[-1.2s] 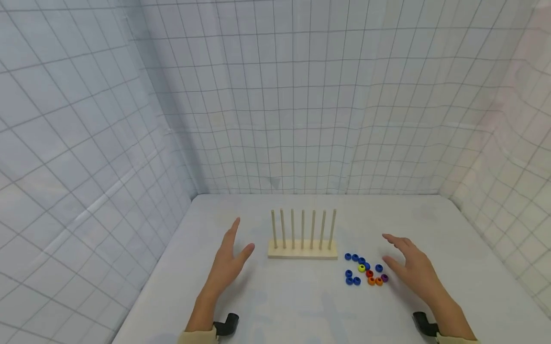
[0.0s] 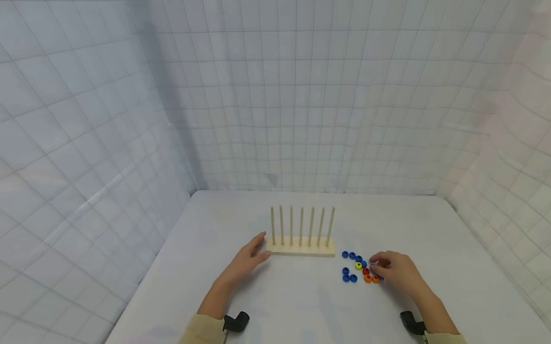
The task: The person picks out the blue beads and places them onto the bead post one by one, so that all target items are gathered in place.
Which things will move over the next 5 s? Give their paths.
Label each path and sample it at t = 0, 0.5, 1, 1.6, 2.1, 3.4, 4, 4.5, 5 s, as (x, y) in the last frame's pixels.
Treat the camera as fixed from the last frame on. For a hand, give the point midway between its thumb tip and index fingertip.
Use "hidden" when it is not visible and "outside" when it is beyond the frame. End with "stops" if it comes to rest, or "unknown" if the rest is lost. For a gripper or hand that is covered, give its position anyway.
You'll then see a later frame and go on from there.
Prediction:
blue bead: hidden (373, 266) (374, 265) (376, 259) (377, 256) (359, 229) (349, 217) (342, 210) (336, 209)
right hand: (360, 265) (360, 269) (362, 268) (364, 260) (364, 257) (348, 230) (337, 217) (331, 209) (325, 209)

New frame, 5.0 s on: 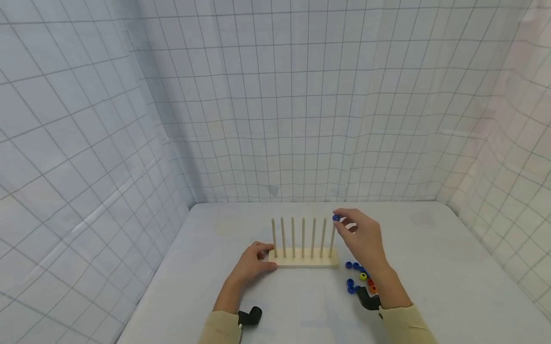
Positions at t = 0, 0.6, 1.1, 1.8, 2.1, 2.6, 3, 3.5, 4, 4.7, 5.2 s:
blue bead: (336, 218) (335, 218) (335, 219) (336, 221) (336, 223) (336, 226) (336, 229) (335, 232) (333, 238) (331, 244) (331, 248)
right hand: (325, 218) (324, 218) (324, 219) (323, 221) (324, 222) (324, 226) (324, 228) (323, 232) (321, 238) (319, 246) (319, 249)

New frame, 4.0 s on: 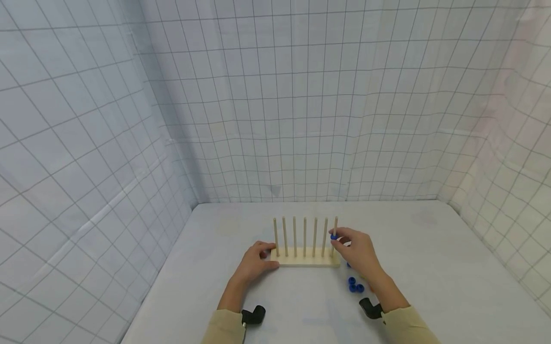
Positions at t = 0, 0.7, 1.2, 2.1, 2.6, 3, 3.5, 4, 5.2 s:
blue bead: (334, 237) (332, 243) (332, 247) (332, 253) stops
right hand: (322, 237) (320, 245) (320, 249) (321, 256) (321, 255) (323, 251) (335, 247) (341, 255) (339, 261)

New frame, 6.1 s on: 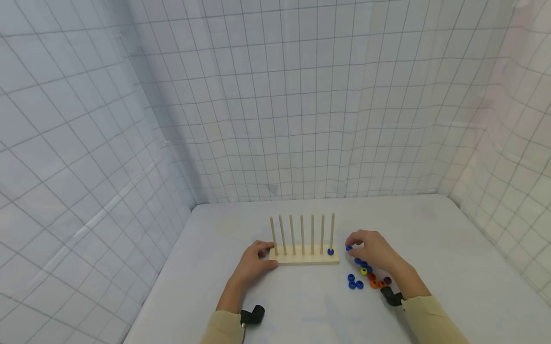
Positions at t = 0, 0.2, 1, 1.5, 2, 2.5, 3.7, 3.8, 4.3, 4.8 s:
blue bead: (349, 247) (349, 245) (351, 238) (350, 227) (349, 219) (345, 214) (334, 214) (334, 214) (333, 217) (333, 219)
right hand: (338, 250) (338, 247) (341, 239) (338, 229) (338, 220) (335, 215) (323, 215) (323, 215) (322, 218) (322, 219)

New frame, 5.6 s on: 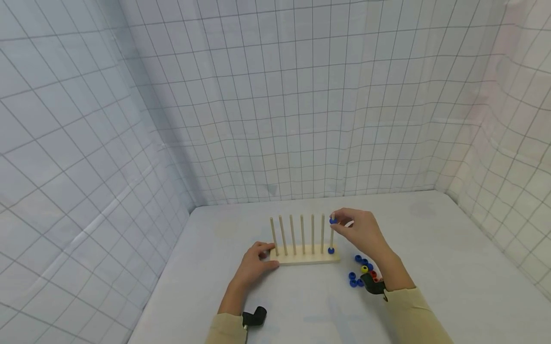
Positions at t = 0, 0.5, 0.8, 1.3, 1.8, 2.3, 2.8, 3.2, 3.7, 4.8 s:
blue bead: (332, 221) (333, 224) (333, 225) (332, 228) (332, 232) (331, 235) (331, 239) (331, 241) (331, 245) (331, 247)
right hand: (323, 223) (322, 224) (322, 226) (321, 230) (321, 234) (321, 238) (321, 242) (320, 243) stops

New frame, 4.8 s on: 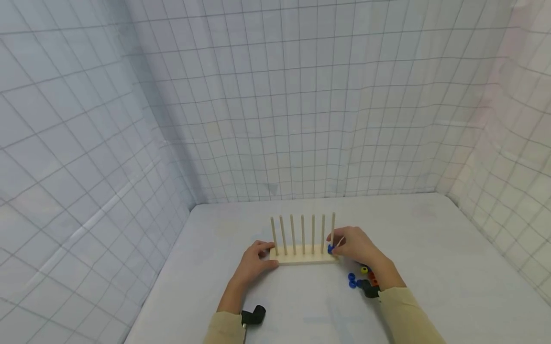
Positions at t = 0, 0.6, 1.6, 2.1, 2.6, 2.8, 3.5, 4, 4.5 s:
blue bead: (358, 260) (358, 260) (357, 255) (354, 254) (351, 253) (350, 253) (350, 242) (348, 236) (348, 229)
right hand: (321, 248) (334, 246) (343, 256) (341, 255) (340, 254) (339, 253) (339, 244) (337, 238) (336, 230)

